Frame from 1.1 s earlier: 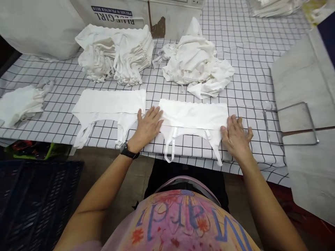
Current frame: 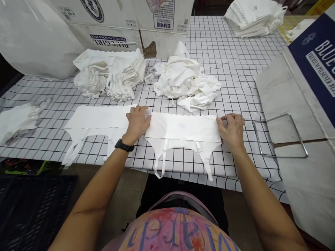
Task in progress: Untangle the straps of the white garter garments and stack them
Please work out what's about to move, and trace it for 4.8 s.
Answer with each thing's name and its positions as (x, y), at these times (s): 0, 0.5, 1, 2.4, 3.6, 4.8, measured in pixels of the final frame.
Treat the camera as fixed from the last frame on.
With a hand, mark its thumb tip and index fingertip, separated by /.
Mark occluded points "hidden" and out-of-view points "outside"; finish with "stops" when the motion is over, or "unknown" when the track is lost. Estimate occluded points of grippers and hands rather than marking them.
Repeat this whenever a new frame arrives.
white garter garment: (183, 131) (185, 132) (185, 133) (187, 128) (217, 60) (71, 218)
left hand: (150, 115)/(149, 108) (151, 112)/(151, 113) (153, 115)/(154, 115) (160, 112)/(159, 107) (129, 12)/outside unknown
right hand: (218, 119)/(219, 119) (214, 117)/(217, 119) (214, 117)/(217, 116) (217, 117)/(220, 115) (331, 16)/outside unknown

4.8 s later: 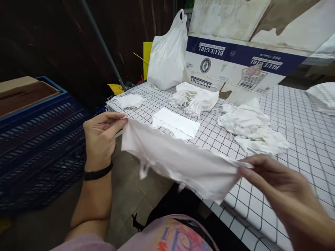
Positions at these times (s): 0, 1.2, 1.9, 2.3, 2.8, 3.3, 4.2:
white garter garment: (178, 160) (177, 128) (179, 128) (176, 127) (175, 127) (176, 124) (176, 121)
left hand: (132, 119)/(128, 114) (163, 109)/(163, 106) (160, 107)/(160, 105) (160, 112)/(160, 109) (160, 112)/(160, 111) (178, 135)/(173, 135) (172, 143)/(172, 145)

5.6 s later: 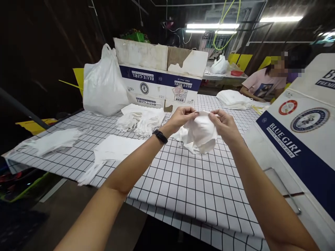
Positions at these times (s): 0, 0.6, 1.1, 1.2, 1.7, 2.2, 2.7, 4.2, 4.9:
white garter garment: (201, 130) (229, 165) (228, 163) (227, 166) (219, 193) (214, 176) (193, 185) (186, 178) (191, 159)
left hand: (203, 112)/(197, 116) (203, 144)/(197, 145) (195, 138)/(191, 137) (193, 140)/(190, 137) (240, 177)/(222, 173) (211, 153)/(202, 153) (170, 167)/(168, 169) (172, 158)/(177, 156) (172, 171)/(181, 168)
right hand: (207, 113)/(209, 116) (236, 126)/(237, 127) (249, 136)/(248, 137) (247, 140)/(246, 141) (221, 162)/(227, 154) (228, 189)/(223, 188) (223, 183)/(222, 182) (189, 141)/(191, 141) (201, 124)/(198, 127)

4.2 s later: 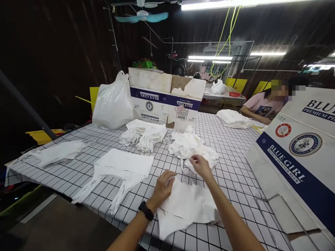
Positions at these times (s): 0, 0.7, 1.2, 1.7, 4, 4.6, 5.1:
white garter garment: (187, 202) (192, 180) (183, 183) (157, 208) outside (198, 207) (198, 202)
left hand: (173, 178)/(178, 176) (172, 192)/(182, 190) (165, 196)/(164, 190) (143, 190)/(136, 185) (157, 200)/(157, 193) (170, 179)/(173, 173) (173, 179)/(175, 172)
right hand: (190, 159)/(192, 160) (202, 143)/(199, 146) (200, 164)/(198, 168) (199, 175)/(200, 185) outside (228, 193)/(227, 189) (227, 197)/(226, 186)

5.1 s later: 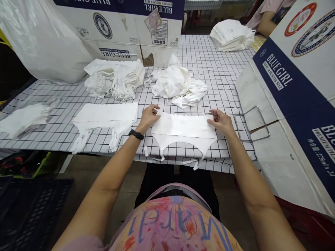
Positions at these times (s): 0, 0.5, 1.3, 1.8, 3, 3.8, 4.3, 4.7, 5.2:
white garter garment: (184, 129) (187, 134) (184, 151) (196, 181) (180, 127) stops
left hand: (159, 117)/(160, 111) (153, 132)/(156, 130) (148, 162)/(153, 161) (136, 162)/(138, 158) (205, 135)/(210, 131) (215, 146)/(215, 132) stops
right hand: (208, 120)/(209, 112) (220, 138)/(221, 134) (219, 164)/(219, 163) unknown

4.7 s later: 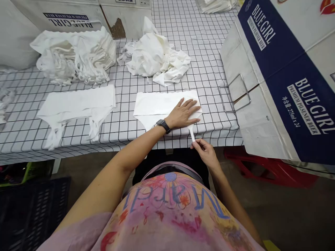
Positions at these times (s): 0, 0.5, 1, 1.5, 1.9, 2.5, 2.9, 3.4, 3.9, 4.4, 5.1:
left hand: (200, 121)/(201, 108) (200, 121)/(201, 108) (200, 121)/(201, 108) (199, 107)/(201, 103) (201, 128)/(200, 130) (181, 119)/(182, 119) (180, 112)/(178, 115) (181, 110)/(180, 113) (181, 108)/(179, 114) stops
right hand: (193, 142)/(192, 146) (208, 173)/(209, 184) (228, 193)/(220, 190) (212, 144)/(206, 139) (198, 130)/(193, 130) (187, 123)/(187, 126) (186, 114)/(186, 118) (182, 110)/(183, 115) (183, 109)/(185, 115) stops

